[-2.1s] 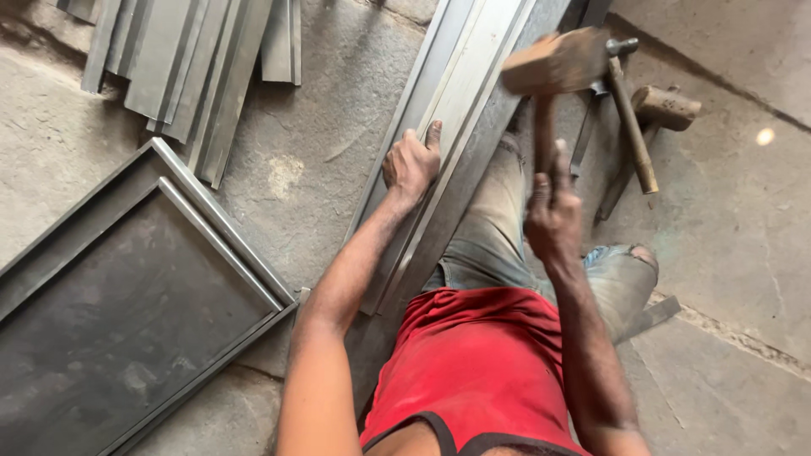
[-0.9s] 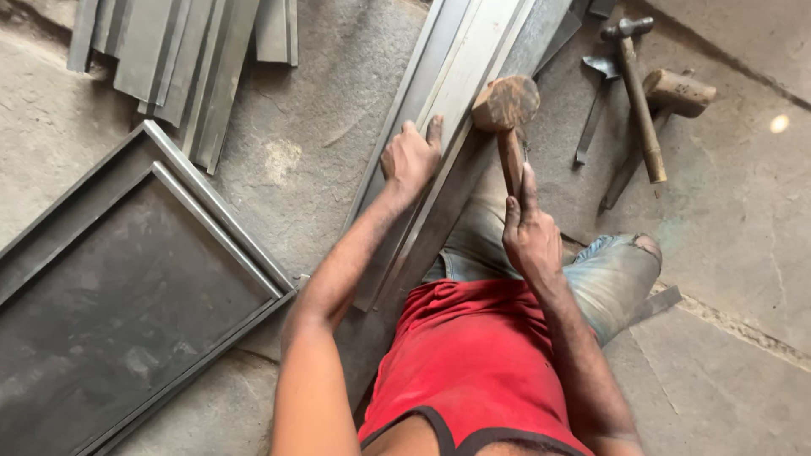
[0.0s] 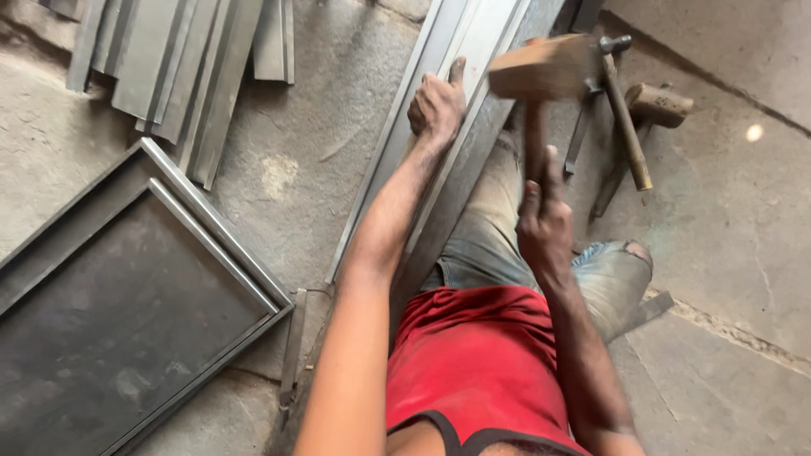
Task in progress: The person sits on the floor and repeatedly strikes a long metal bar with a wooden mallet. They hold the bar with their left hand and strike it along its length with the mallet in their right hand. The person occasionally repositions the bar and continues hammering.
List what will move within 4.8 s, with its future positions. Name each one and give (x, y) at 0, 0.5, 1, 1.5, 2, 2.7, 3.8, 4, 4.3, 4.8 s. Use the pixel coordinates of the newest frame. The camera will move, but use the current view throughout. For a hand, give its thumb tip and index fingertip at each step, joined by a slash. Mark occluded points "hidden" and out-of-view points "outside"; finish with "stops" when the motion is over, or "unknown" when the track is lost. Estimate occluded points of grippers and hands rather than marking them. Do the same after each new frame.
wooden mallet with reddish head: (540, 81) (592, 107) (555, 83) (586, 98) (587, 51) (541, 70) (550, 82) (603, 72) (605, 56) (551, 80)
long pale grey metal channel: (469, 61) (468, 73) (461, 89) (455, 101) (452, 103) (450, 103) (472, 69) (471, 73) (467, 80) (459, 94)
left hand: (464, 61)/(445, 93) (451, 85)/(436, 114) (442, 106)/(429, 136) (436, 123)/(418, 145) (433, 133)/(412, 153) (431, 140)/(406, 159) (459, 87)/(433, 117) (453, 93)/(433, 124) (450, 101)/(427, 129) (442, 123)/(417, 147)
right hand: (532, 185)/(560, 148) (549, 193)/(588, 163) (538, 188)/(567, 150) (543, 186)/(583, 153) (550, 166)/(587, 128) (530, 162)/(558, 123) (541, 177)/(577, 137) (556, 175)/(594, 138) (556, 174)/(591, 136) (538, 180)/(573, 143)

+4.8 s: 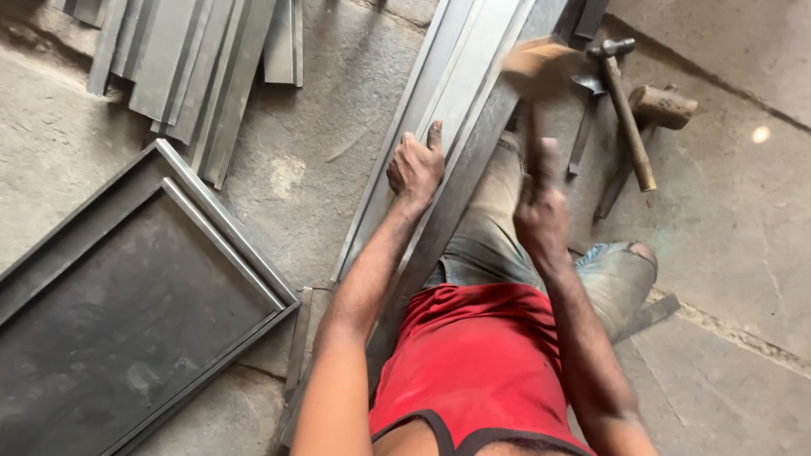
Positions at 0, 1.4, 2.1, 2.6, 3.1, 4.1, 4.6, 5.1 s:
wooden mallet with reddish head: (541, 81) (551, 60) (570, 35) (657, 7) (577, 1) outside outside outside
long pale grey metal channel: (456, 99) (446, 117) (459, 116) (458, 113) (466, 103) (476, 82) (486, 82) (495, 77)
left hand: (440, 127)/(417, 152) (419, 171)/(395, 184) (417, 185)/(391, 195) (416, 190)/(393, 203) (417, 192)/(391, 202) (414, 194)/(391, 204) (416, 199)/(390, 207) (414, 205)/(388, 212)
right hand: (532, 179)/(565, 141) (546, 162)/(579, 125) (558, 142)/(592, 104) (582, 113)/(628, 80) (580, 98)/(612, 55) (599, 47)/outside (640, 12)/outside outside

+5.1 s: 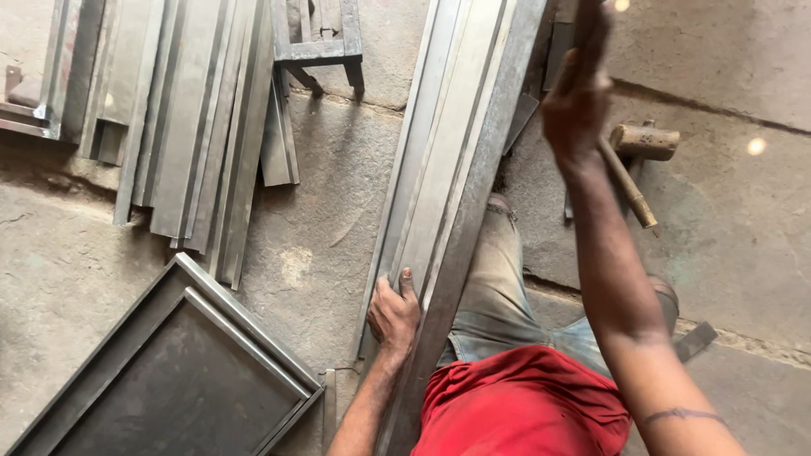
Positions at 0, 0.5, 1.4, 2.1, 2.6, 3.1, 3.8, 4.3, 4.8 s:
wooden mallet with reddish head: (590, 19) (550, 9) (559, 188) (559, 188) (559, 188) (559, 188) (559, 188) (559, 188) (576, 184)
long pale grey metal channel: (446, 158) (445, 173) (371, 175) (179, 137) (238, 157) stops
long bluish silver metal channel: (412, 158) (412, 158) (412, 158) (412, 158) (412, 128) (376, 143) (410, 145) (471, 134) (479, 116)
left hand: (406, 271)/(386, 278) (403, 273)/(383, 282) (361, 259)/(300, 247) (286, 85)/(248, 74) (390, 255)/(367, 254) (322, 251)/(310, 254) (383, 328)/(367, 329) (416, 262)/(403, 263) (443, 211)/(413, 188)
right hand: (574, 48)/(604, 3) (547, 86)/(571, 48) (464, 217)/(474, 195) (423, 195)/(436, 164) (429, 190)/(442, 159) (480, 253)/(477, 235) (396, 292)/(390, 270) (537, 236)/(562, 222) (554, 230)/(557, 211)

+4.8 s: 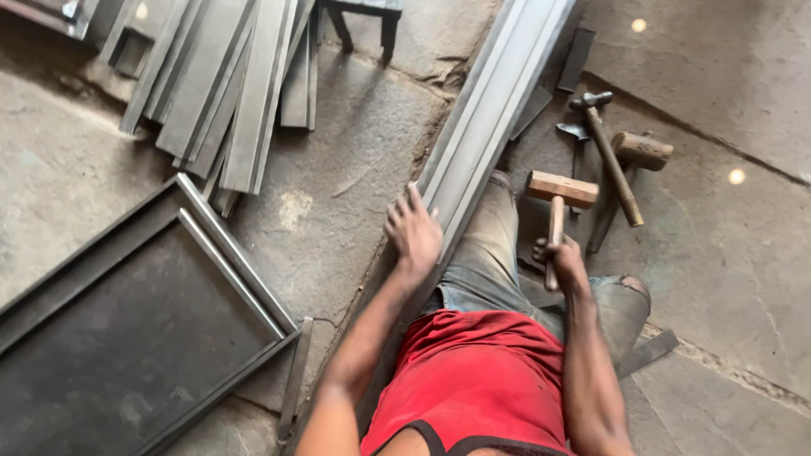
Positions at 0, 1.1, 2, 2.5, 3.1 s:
wooden mallet with reddish head: (560, 203) (481, 58) (639, 58) (619, 53) (602, 25)
long bluish silver metal channel: (484, 120) (484, 115) (496, 102) (497, 105) (496, 113)
left hand: (436, 206)/(410, 180) (458, 146)/(431, 131) (473, 129)/(446, 108) (468, 126)/(455, 110) (467, 139)/(435, 119)
right hand: (535, 243)/(539, 228) (534, 166)/(529, 108) (603, 113)/(613, 71) (583, 83)/(584, 34) (591, 115)/(589, 87)

